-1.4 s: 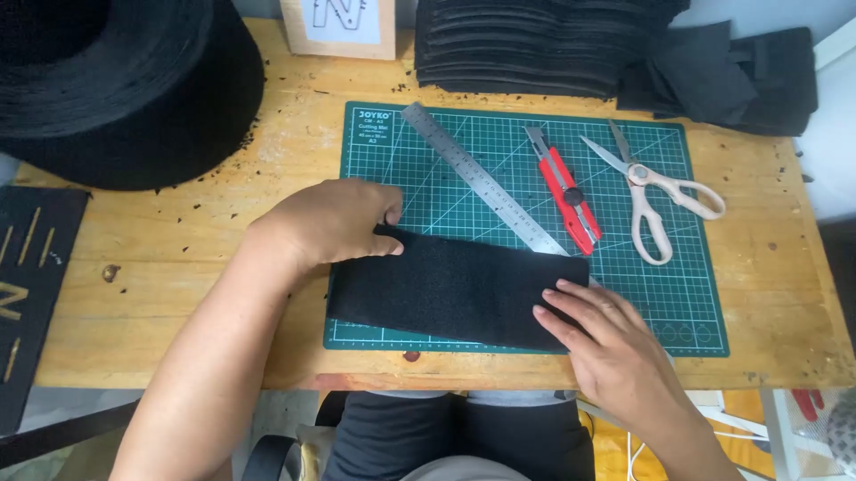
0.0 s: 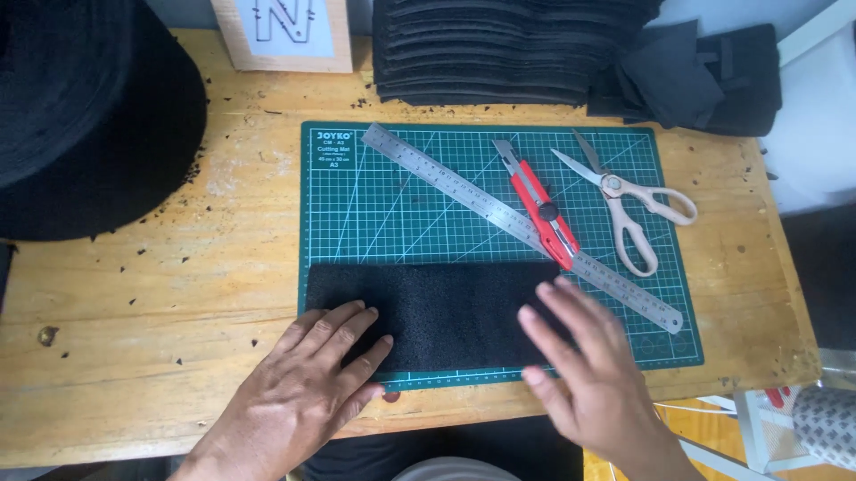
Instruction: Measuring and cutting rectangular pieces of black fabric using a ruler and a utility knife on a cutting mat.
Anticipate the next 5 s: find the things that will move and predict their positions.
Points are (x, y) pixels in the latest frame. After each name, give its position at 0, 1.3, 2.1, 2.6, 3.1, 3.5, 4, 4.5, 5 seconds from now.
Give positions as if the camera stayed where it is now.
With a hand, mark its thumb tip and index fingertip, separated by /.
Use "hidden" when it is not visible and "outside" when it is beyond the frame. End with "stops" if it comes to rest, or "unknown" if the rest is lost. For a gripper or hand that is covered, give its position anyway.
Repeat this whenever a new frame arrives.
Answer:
black rectangular fabric piece: (435, 317) (433, 319) (428, 318) (428, 320) (426, 323) (429, 319) (423, 324) stops
left hand: (384, 393)/(390, 338) (280, 371)/(313, 360) (301, 381)/(308, 342) (297, 385)/(307, 347) (304, 385)/(310, 346) (307, 380)/(310, 345) (297, 386)/(306, 349) (281, 366)/(301, 344) (255, 350)/(261, 331)
right hand: (525, 370)/(525, 313) (509, 353)/(487, 317) (550, 316)/(517, 273) (545, 326)/(519, 290) (526, 340)/(500, 311) (496, 340)/(485, 307) (350, 377)/(323, 325) (362, 372)/(323, 335) (368, 371)/(323, 335)

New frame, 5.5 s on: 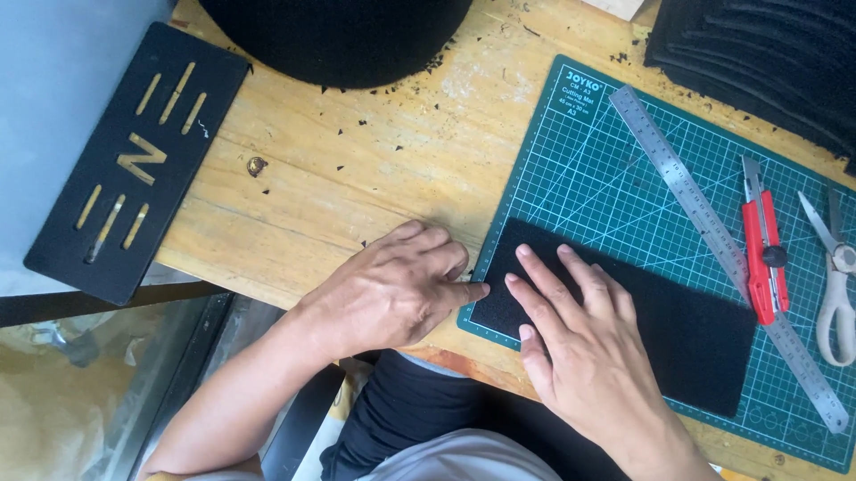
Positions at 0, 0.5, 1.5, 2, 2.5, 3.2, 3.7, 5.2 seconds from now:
left hand: (465, 307)/(490, 287) (463, 308)/(486, 290) (456, 309)/(484, 292) (463, 308)/(485, 292) (467, 306)/(488, 292) (477, 245)/(525, 241) (475, 260)/(520, 203) (496, 298)/(527, 250)

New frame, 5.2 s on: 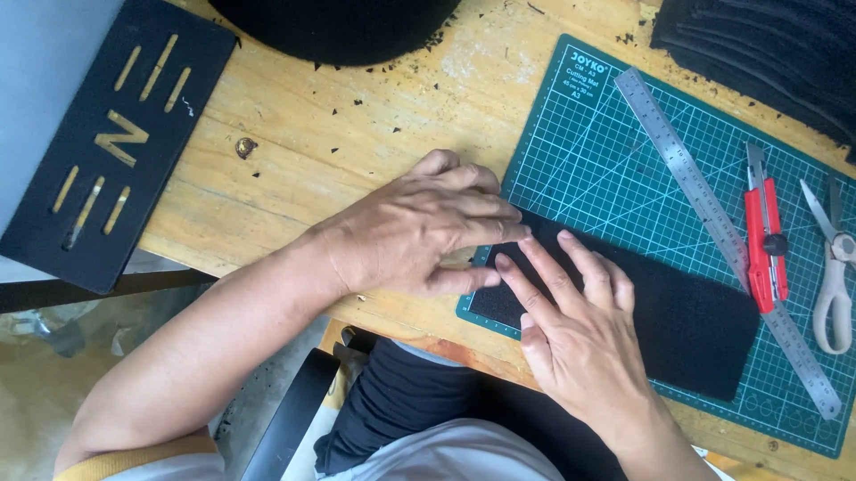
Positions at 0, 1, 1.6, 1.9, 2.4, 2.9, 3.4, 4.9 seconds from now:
black rectangular fabric piece: (619, 301) (608, 303) (605, 301) (593, 314) (599, 303) (637, 297) (640, 312) (621, 301)
left hand: (499, 287)/(530, 237) (489, 305)/(506, 236) (486, 304)/(511, 240) (521, 295)/(538, 250) (577, 318)/(610, 277) (588, 376)/(590, 287) (529, 340)/(557, 307) (459, 247)/(495, 253)
right hand: (529, 321)/(500, 260) (711, 379)/(703, 343) (704, 373)/(749, 354) (705, 346)/(724, 323) (663, 316)/(693, 274) (631, 359)/(643, 317) (579, 323)/(580, 278) (539, 334)/(486, 305)

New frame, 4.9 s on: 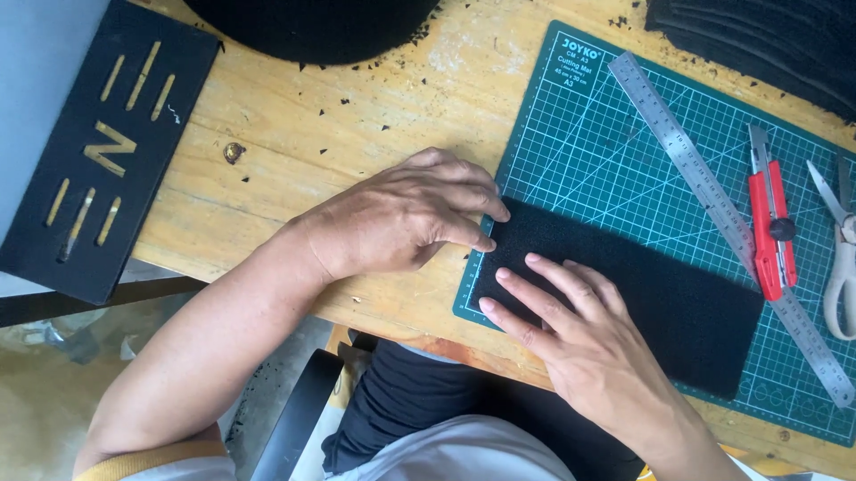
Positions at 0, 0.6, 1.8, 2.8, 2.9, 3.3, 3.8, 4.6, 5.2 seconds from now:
left hand: (455, 246)/(492, 252) (454, 242)/(492, 248) (461, 247)/(492, 249) (498, 305)/(506, 242) (492, 295)/(505, 240) (491, 296)/(501, 235) (492, 298)/(496, 231) (493, 299)/(502, 238) (488, 301)/(502, 238)
right hand: (540, 333)/(484, 305) (538, 334)/(480, 305) (542, 337)/(481, 305) (532, 342)/(486, 308) (538, 339)/(485, 304) (627, 355)/(592, 319) (724, 369)/(707, 329) (732, 365)/(717, 327) (733, 365)/(720, 326)

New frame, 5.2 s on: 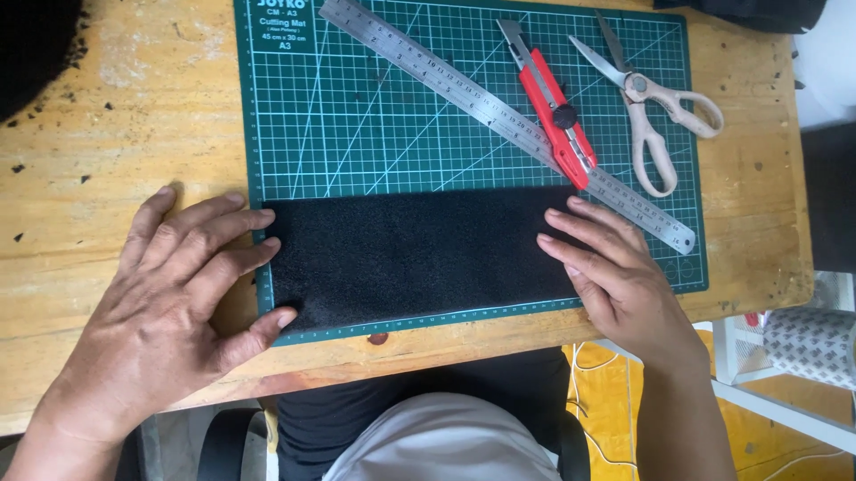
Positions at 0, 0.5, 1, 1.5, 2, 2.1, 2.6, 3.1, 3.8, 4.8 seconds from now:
black rectangular fabric piece: (421, 257) (436, 254) (435, 254) (441, 251) (440, 253) (439, 255) (419, 254) stops
left hand: (290, 321)/(275, 250) (281, 324)/(275, 253) (276, 324)/(275, 255) (283, 340)/(277, 253) (278, 332)/(274, 258) (279, 334)/(277, 253) (275, 336)/(274, 249) (274, 336)/(281, 248) (270, 336)/(289, 262) (279, 349)/(318, 317)
right hand: (566, 270)/(539, 240) (575, 273)/(549, 239) (575, 272)/(553, 235) (579, 272)/(557, 232) (577, 272)/(557, 233) (576, 273)/(553, 235) (564, 270)/(537, 241) (569, 270)/(543, 243) (567, 279)/(545, 261) (571, 296)/(540, 277)

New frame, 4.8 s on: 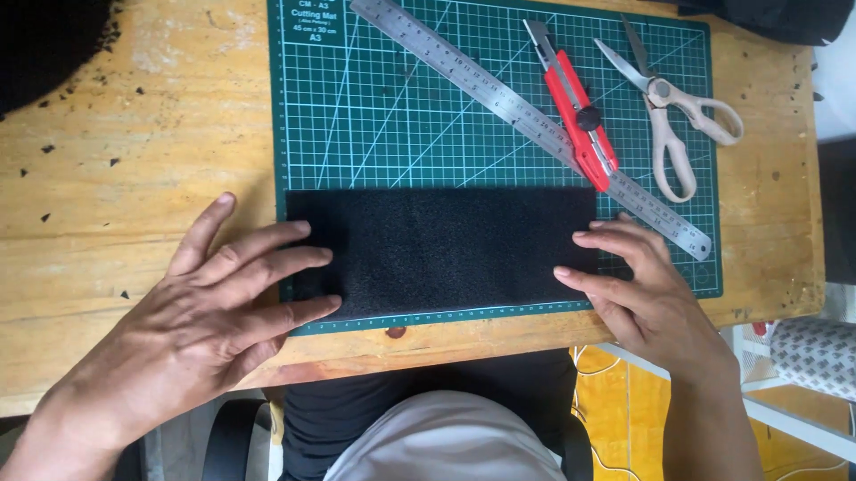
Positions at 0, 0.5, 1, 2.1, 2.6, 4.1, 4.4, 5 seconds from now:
black rectangular fabric piece: (441, 251) (442, 251) (453, 247) (456, 242) (448, 247) (450, 248) (451, 247) (441, 251)
left hand: (299, 340)/(339, 309) (285, 357)/(330, 310) (268, 330)/(307, 313) (277, 327)/(311, 306) (266, 361)/(305, 311) (259, 365)/(299, 319) (260, 362)/(297, 320) (269, 367)/(309, 314)
right hand: (588, 299)/(557, 279) (588, 298)/(560, 277) (597, 293)/(572, 269) (605, 291)/(578, 265) (597, 296)/(570, 268) (596, 293)/(568, 269) (595, 295)/(569, 269) (585, 297)/(557, 277)

